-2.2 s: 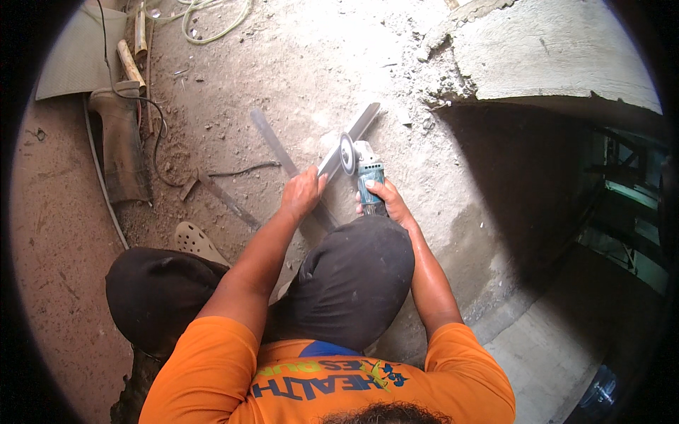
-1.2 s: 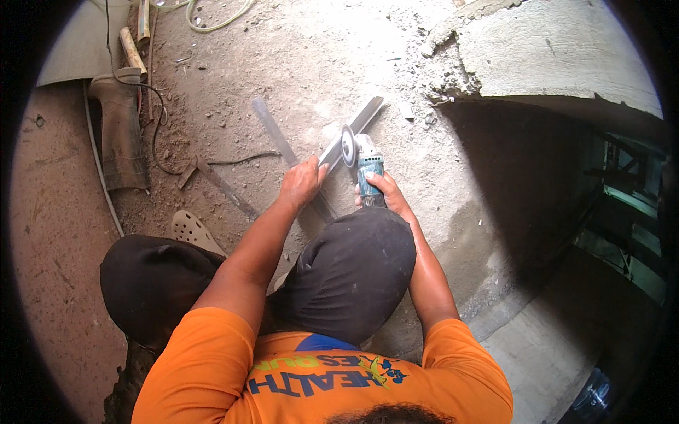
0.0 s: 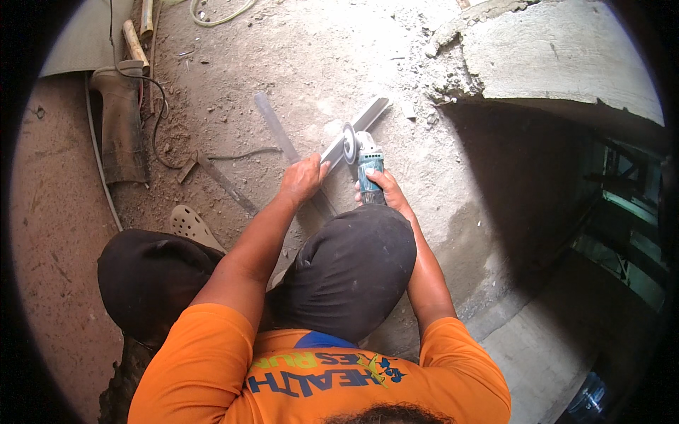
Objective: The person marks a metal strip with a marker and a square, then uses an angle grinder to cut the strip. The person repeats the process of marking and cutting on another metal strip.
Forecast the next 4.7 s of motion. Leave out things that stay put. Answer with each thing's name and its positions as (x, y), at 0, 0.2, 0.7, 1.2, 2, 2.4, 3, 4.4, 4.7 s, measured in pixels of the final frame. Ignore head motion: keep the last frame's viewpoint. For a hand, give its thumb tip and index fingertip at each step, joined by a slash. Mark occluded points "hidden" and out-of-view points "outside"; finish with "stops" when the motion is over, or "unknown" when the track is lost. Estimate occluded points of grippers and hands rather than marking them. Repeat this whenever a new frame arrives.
teal angle grinder: (369, 164) (369, 164) (368, 165) (367, 167) (406, 186) (412, 202) (409, 204) (423, 217) (423, 217)
white mitred trim strip: (330, 156) (330, 156) (330, 156) (329, 156) (327, 155) (324, 139) (315, 137) (307, 152) (307, 152)
white mitred trim strip: (370, 114) (370, 114) (370, 114) (370, 114) (370, 114) (370, 114) (370, 114) (366, 113) (395, 55)
left hand: (328, 163)/(315, 165) (328, 163)/(315, 165) (328, 163)/(315, 165) (327, 163)/(315, 165) (327, 134)/(326, 138) (300, 110)/(311, 115) (278, 97)/(288, 96) (324, 39)/(315, 31) (397, 38)/(355, 26)
right hand: (370, 170)/(363, 171) (370, 169)/(363, 170) (368, 170)/(362, 171) (366, 173)/(361, 174) (421, 188)/(392, 181) (426, 199)/(397, 188) (391, 209)/(408, 209) (359, 124)/(370, 121) (396, 84)/(403, 85)

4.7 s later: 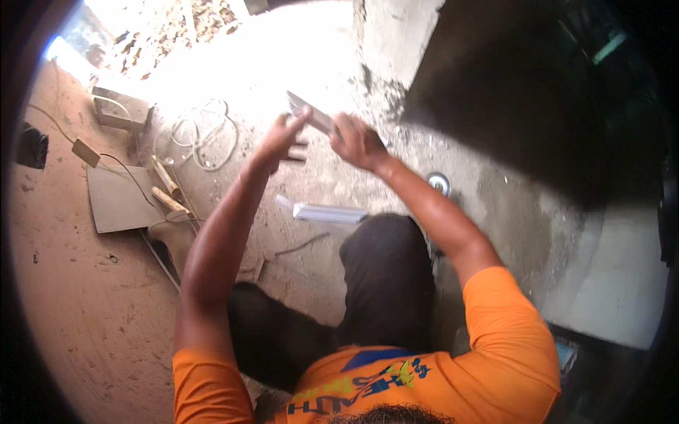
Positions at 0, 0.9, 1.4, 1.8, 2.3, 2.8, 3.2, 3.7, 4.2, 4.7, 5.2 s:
white mitred trim strip: (329, 213) (329, 216) (346, 201) (336, 128) (288, 140) (294, 138) (288, 194) (286, 200) (290, 197) (294, 214) (297, 204)
white mitred trim strip: (318, 119) (367, 108) (355, 107) (369, 120) (350, 135) (369, 150) (375, 166) (381, 170) (379, 170) (382, 189) (383, 180)
left hand: (310, 110)/(294, 118) (348, 213)/(348, 202) (344, 214)/(343, 188) (341, 133)/(325, 98) (292, 116)/(305, 117) (312, 122)/(310, 127) (320, 148)/(329, 145) (333, 154)/(334, 147) (334, 151)/(339, 155) (333, 153)/(339, 172) (334, 143)/(339, 159)
right hand: (335, 133)/(339, 130) (358, 129)/(383, 105) (356, 106)/(365, 99) (365, 112)/(372, 106) (342, 115)/(335, 118) (344, 125)/(344, 126) (345, 149)/(345, 143) (352, 156)/(357, 150) (348, 156)/(354, 153) (343, 159)/(350, 175) (342, 152)/(346, 163)

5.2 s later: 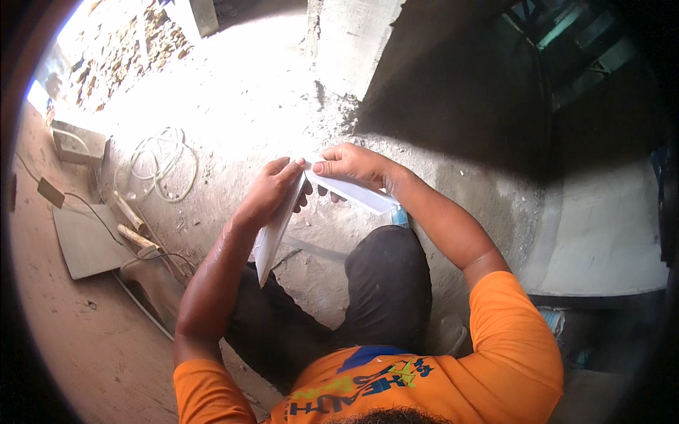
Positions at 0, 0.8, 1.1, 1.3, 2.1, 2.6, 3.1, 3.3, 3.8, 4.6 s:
teal angle grinder: (399, 216) (399, 216) (399, 216) (399, 216) (399, 216) (399, 216) (395, 211) (394, 209) (391, 205) (426, 185)
white mitred trim strip: (278, 223) (280, 216) (280, 217) (281, 213) (268, 215) (278, 241) stops
white mitred trim strip: (352, 190) (348, 188) (349, 189) (344, 184) (342, 174) (329, 168) (325, 183) (326, 179) (315, 168) (309, 169)
left hand: (302, 160)/(307, 175) (303, 161)/(304, 172) (303, 159)/(307, 174) (293, 152)/(305, 169) (289, 187)/(289, 193) (334, 176)/(325, 167) (327, 182)/(324, 172) (328, 179)/(324, 169) (310, 181)/(313, 159) (300, 179)/(304, 157)
right hand: (311, 168)/(314, 178) (312, 171)/(311, 177) (314, 165)/(313, 179) (316, 157)/(313, 176) (337, 144)/(326, 143) (333, 162)/(325, 147) (394, 227)/(410, 226) (388, 228)/(400, 223) (390, 215)/(402, 217) (433, 187)/(418, 178)

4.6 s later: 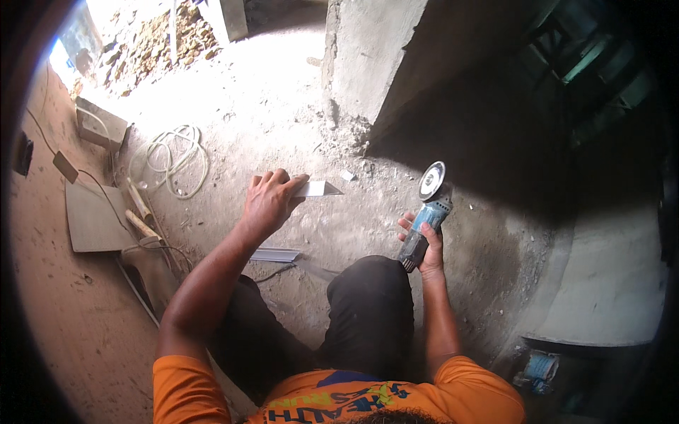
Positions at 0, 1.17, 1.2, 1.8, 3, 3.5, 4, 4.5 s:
teal angle grinder: (426, 217) (379, 227) (376, 229) (362, 233) (352, 242) (348, 242) (347, 243) (380, 237)
white mitred trim strip: (309, 189) (295, 205) (295, 206) (305, 215) (308, 217) (308, 216) (310, 220) (300, 204)
left hand: (299, 197)/(305, 176) (294, 209)/(286, 195) (295, 210)/(286, 197) (298, 216)/(283, 205) (305, 216)/(289, 208) (305, 216)/(290, 209) (307, 220)/(293, 210) (294, 207)/(299, 192)
right hand: (432, 221)/(421, 209) (381, 229)/(370, 235) (376, 232)/(367, 235) (359, 237)/(350, 239) (358, 240)/(351, 239) (357, 240)/(352, 239) (355, 241)/(351, 240) (391, 231)/(376, 243)

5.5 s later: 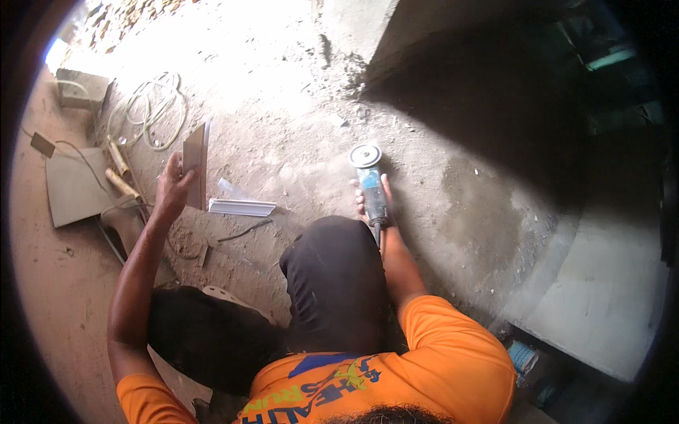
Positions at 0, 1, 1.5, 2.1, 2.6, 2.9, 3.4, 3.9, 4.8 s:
teal angle grinder: (371, 184) (299, 211) stops
white mitred trim strip: (195, 166) (137, 175) (133, 180) (123, 139) (211, 60) (324, 60) (471, 134) (411, 37) (338, 11)
long steel ruler: (276, 217) (276, 217) (269, 190) (270, 160) (221, 134) (281, 165) (249, 365) (310, 286) hidden
left hand: (195, 167)/(187, 155) (106, 163)/(125, 152) (101, 163)/(122, 150) (87, 109)/(119, 81) (169, 24)/(193, 16) outside (465, 89)/(466, 38) outside outside
right hand: (386, 173)/(355, 183) (348, 221)/(367, 204) (326, 227)/(338, 216) (267, 143)/(278, 142) (231, 101)/(275, 75) (346, 110)/(383, 84) (498, 203)/(441, 179) (493, 137)/(493, 131) (427, 164)/(519, 71)

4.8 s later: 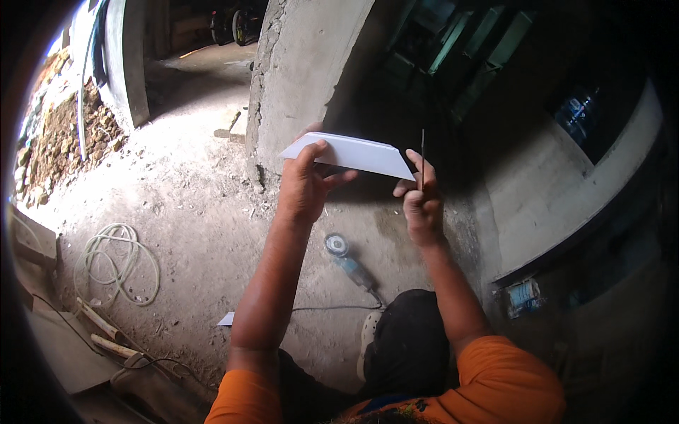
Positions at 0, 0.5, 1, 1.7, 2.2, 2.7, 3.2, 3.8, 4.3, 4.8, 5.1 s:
white mitred trim strip: (350, 155) (330, 192) (273, 282) (315, 283) (312, 281) (314, 278) (314, 277) (319, 276) (322, 281) stops
long steel ruler: (422, 187) (393, 215) (337, 259) (380, 263) (382, 256) (383, 258) (392, 254) (391, 258) (398, 265) (394, 265) (388, 263)
left hand: (324, 140)/(319, 124) (296, 178)/(304, 172) (247, 284)/(251, 279) (291, 295)/(278, 289) (286, 294)/(282, 294) (288, 291)/(281, 290) stops
right hand: (407, 189)/(410, 151) (373, 212)/(374, 186) (305, 281)/(286, 252) (337, 283)/(324, 261) (333, 284)/(319, 261) (332, 283)/(318, 261) (338, 279)/(323, 269) (346, 281)/(328, 266) (350, 279)/(334, 264) unknown

